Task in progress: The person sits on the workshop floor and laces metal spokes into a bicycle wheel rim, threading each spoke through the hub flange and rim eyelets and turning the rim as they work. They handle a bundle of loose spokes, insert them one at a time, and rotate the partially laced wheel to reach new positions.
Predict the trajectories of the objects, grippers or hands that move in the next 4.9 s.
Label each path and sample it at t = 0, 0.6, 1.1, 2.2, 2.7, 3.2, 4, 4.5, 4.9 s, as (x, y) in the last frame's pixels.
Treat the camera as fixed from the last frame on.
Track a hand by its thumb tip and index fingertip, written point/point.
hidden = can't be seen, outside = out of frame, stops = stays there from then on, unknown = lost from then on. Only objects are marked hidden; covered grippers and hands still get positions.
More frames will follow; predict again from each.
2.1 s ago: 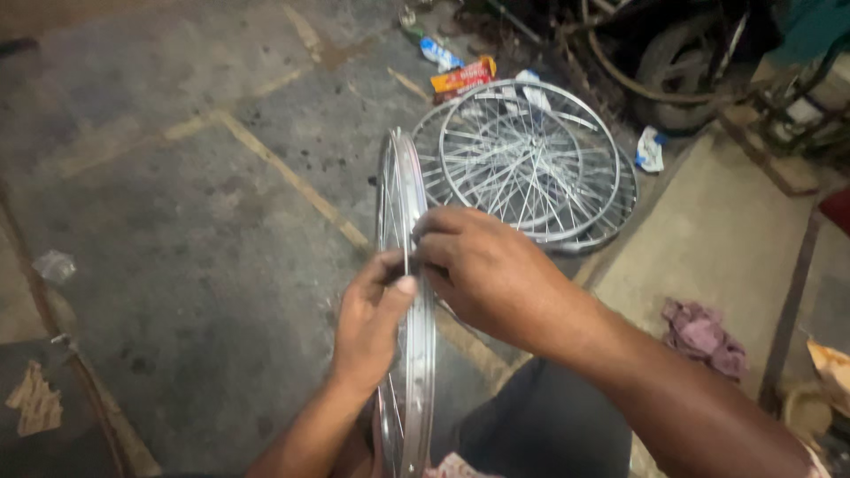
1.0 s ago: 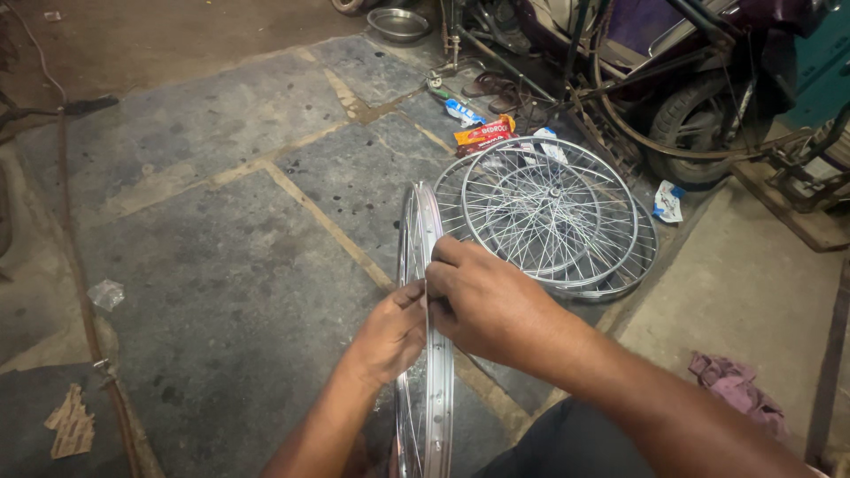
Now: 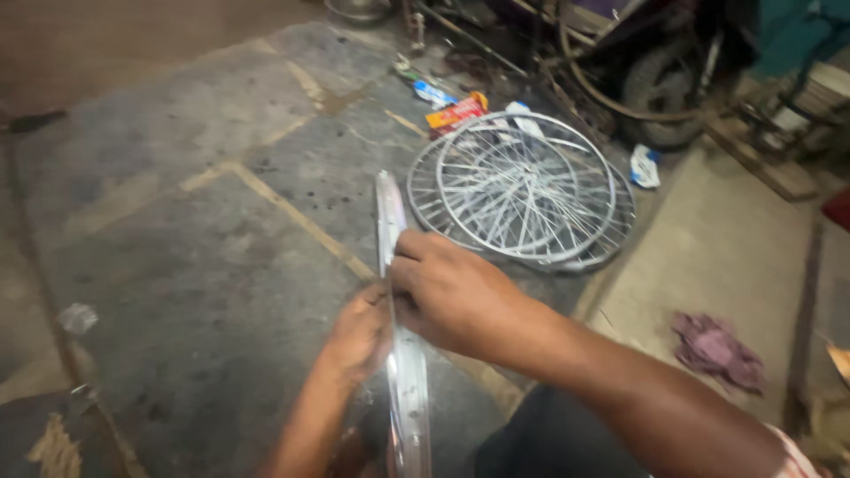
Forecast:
partly laced silver bicycle wheel: (402, 332) (388, 328) (375, 331) (388, 312) (381, 312) (356, 323) (364, 318) (448, 295) (490, 302)
bundle of metal spokes: hidden (651, 403) (651, 403) (647, 418) (646, 416) (651, 417) (688, 410) (725, 390) (791, 370)
left hand: (397, 299)/(407, 282) (382, 312)/(388, 302) (360, 309)/(374, 309) (336, 288)/(344, 280) (321, 306)/(327, 291) (309, 301)/(314, 305) (349, 299)/(366, 306) (468, 289)/(429, 264) (517, 323)/(484, 269)
right hand: (399, 307)/(401, 290) (414, 321)/(416, 332) (405, 326)/(403, 321) (645, 434)/(646, 435) (641, 424)/(648, 408) (631, 434)/(643, 428) (652, 423)/(640, 418) (663, 412)/(652, 410) (716, 405)/(704, 395)

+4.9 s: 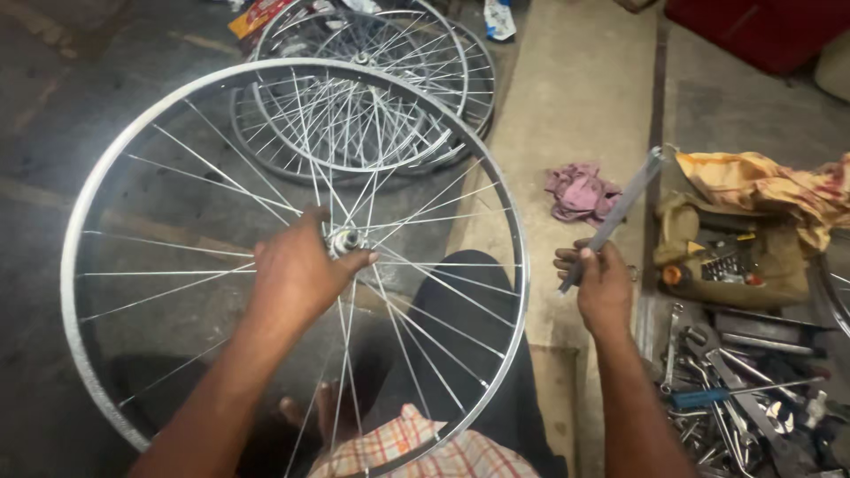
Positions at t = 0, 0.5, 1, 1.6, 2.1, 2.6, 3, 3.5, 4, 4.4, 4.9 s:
partly laced silver bicycle wheel: (332, 248) (327, 261) (306, 260) (306, 260) (306, 260) (306, 260) (306, 260) (319, 251) stops
bundle of metal spokes: (612, 219) (406, 166) (200, 146) (74, 126) outside outside (10, 163) (253, 143) (268, 117) (271, 119) (277, 113)
single metal spoke: hidden hidden (427, 142) (489, 180) (444, 244) (423, 243) hidden hidden hidden hidden hidden
single metal spoke: hidden hidden hidden hidden hidden hidden hidden (443, 190) (437, 233) (387, 248) hidden
left hand: (372, 258)/(321, 210) (342, 249)/(301, 214) (346, 238)/(357, 242) (291, 205)/(301, 209) (291, 200)/(295, 203) (298, 203)/(303, 205) (334, 222)/(340, 225) (313, 237)/(316, 238) (256, 214)/(264, 223) (256, 214)/(263, 224) (277, 215)/(282, 222)
right hand: (587, 251)/(578, 245) (471, 218)/(459, 218) (372, 200)/(354, 192) (426, 223)/(430, 206) (404, 255)/(403, 240) (389, 258)/(379, 250) (396, 246)/(390, 232) (400, 212)/(394, 217) (401, 238)/(399, 233) (369, 256)/(368, 245) (343, 287)/(354, 263)

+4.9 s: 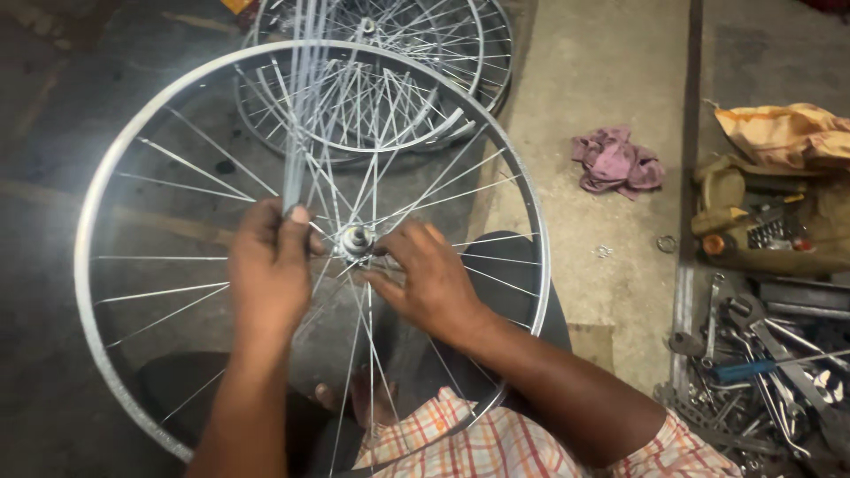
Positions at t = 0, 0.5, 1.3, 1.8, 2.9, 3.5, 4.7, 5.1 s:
bundle of metal spokes: (303, 106) (371, 124) (272, 93) (281, 90) (231, 108) (242, 117) (240, 94) (246, 97)
single metal spoke: hidden hidden (409, 223) (388, 225) hidden hidden hidden hidden
single metal spoke: hidden hidden hidden hidden hidden hidden (429, 202) (441, 238)
left hand: (299, 209)/(304, 215) (338, 218)/(342, 222) (283, 189)/(297, 179) (298, 190)/(310, 182) (268, 183)/(269, 168) (274, 183)/(277, 165) (276, 187)/(290, 178) (277, 191)/(297, 183)
right hand: (371, 278)/(381, 253) (399, 226)/(401, 208) (384, 238)/(364, 236) (373, 242)/(355, 236) (357, 213)/(356, 209) (361, 211)/(358, 208) (393, 231)/(376, 231) (396, 242)/(376, 240)

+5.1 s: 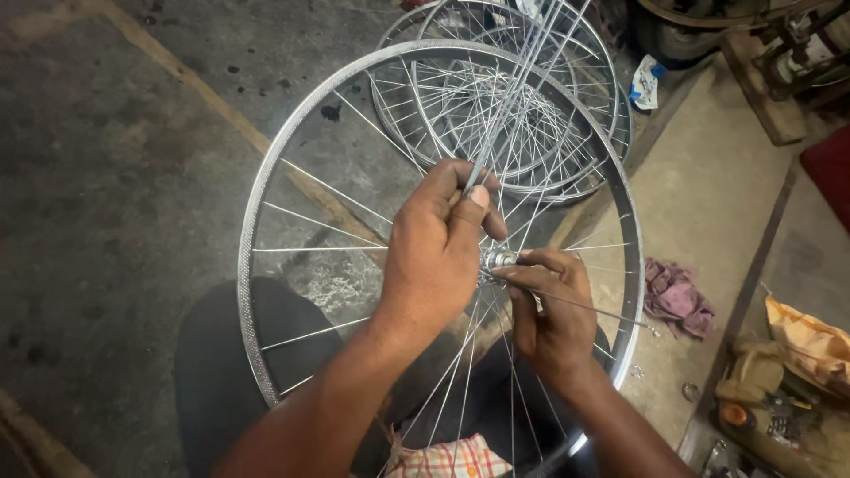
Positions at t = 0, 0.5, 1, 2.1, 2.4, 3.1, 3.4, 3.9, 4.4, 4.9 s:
partly laced silver bicycle wheel: (474, 266) (474, 266) (474, 266) (474, 266) (474, 266) (497, 270) (503, 335) (508, 343) stops
bundle of metal spokes: (511, 96) (512, 93) (515, 101) (490, 142) (576, 160) (588, 164) (584, 223) (592, 231) (595, 228) (601, 241)
single metal spoke: (571, 303) (569, 297) (668, 270) hidden hidden hidden hidden hidden hidden hidden
single metal spoke: hidden hidden hidden hidden (615, 164) outside (808, 477) (679, 465) (657, 456) hidden
left hand: (478, 188)/(492, 190) (476, 188)/(488, 188) (449, 189)/(449, 183) (462, 177)/(469, 174) (490, 210)/(488, 203) (480, 261)/(475, 245) (450, 345)/(460, 322) (470, 353)/(473, 323) (474, 343)/(475, 317) (475, 348)/(475, 327)
right hand: (515, 281)/(506, 272) (512, 276)/(504, 268) (554, 264)/(563, 255) (500, 235)/(504, 201) (560, 189)/(536, 195) (769, 291)/(748, 274) (776, 446)/(792, 418) (619, 397)/(639, 395) (598, 387)/(615, 386) (615, 331)/(611, 297)

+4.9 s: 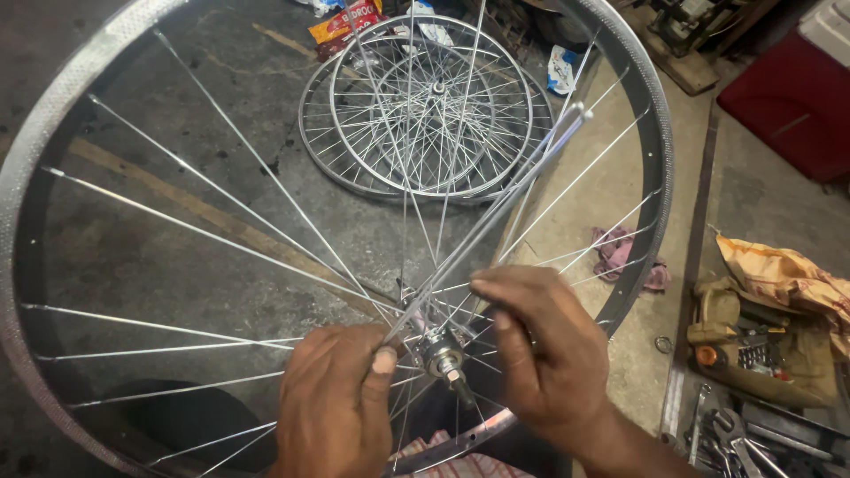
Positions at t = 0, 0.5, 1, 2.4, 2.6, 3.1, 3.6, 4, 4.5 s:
partly laced silver bicycle wheel: (425, 335) (405, 335) (386, 335) (387, 324) (365, 317) (332, 301) (364, 301) (313, 245) (287, 251)
bundle of metal spokes: (481, 228) (444, 255) (361, 257) (398, 239) (427, 240) (596, 381) (587, 384) stops
single metal spoke: hidden (474, 253) (534, 249) hidden hidden hidden hidden hidden hidden
left hand: (388, 350)/(390, 332) (356, 360)/(364, 345) (321, 348)/(333, 340) (337, 342)/(344, 334) (333, 343)/(337, 328) (336, 351)/(330, 269) (363, 350)/(348, 282) (278, 300)/(241, 241) (259, 342)/(211, 275)
right hand: (498, 304)/(481, 276) (484, 289)/(463, 276) (506, 279)/(485, 271) (458, 314)/(452, 273) (418, 280)/(396, 275) (591, 344)/(585, 339) (655, 251)/(607, 239) (405, 326)/(421, 289) (302, 401)/(306, 385)

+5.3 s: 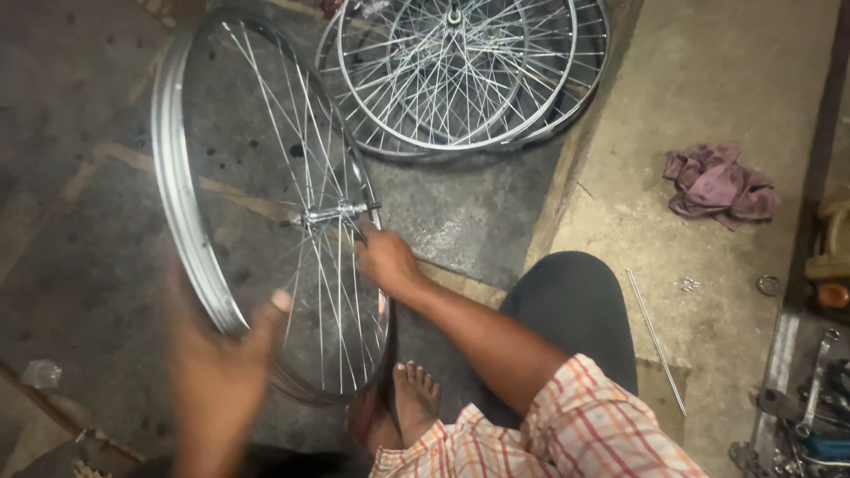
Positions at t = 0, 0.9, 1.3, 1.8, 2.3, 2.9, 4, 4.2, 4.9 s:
partly laced silver bicycle wheel: (316, 216) (328, 281) (326, 284) (332, 282) (328, 292) (339, 290) (342, 277) (326, 253) (394, 251)
left hand: (279, 308)/(187, 263) (211, 276)/(160, 214) (177, 229)/(188, 207) (202, 236)/(204, 210) (196, 211)/(232, 207) (208, 220)/(246, 210) (221, 212)/(241, 209) (241, 215)/(258, 208) (341, 274)/(342, 241)
right hand: (358, 246)/(362, 229) (365, 213)/(372, 202) (320, 287)/(314, 266) (322, 269)/(313, 248) (314, 279)/(311, 234) (328, 211)/(335, 199) (426, 245)/(432, 217) (636, 259)/(638, 242) (660, 289)/(667, 284)

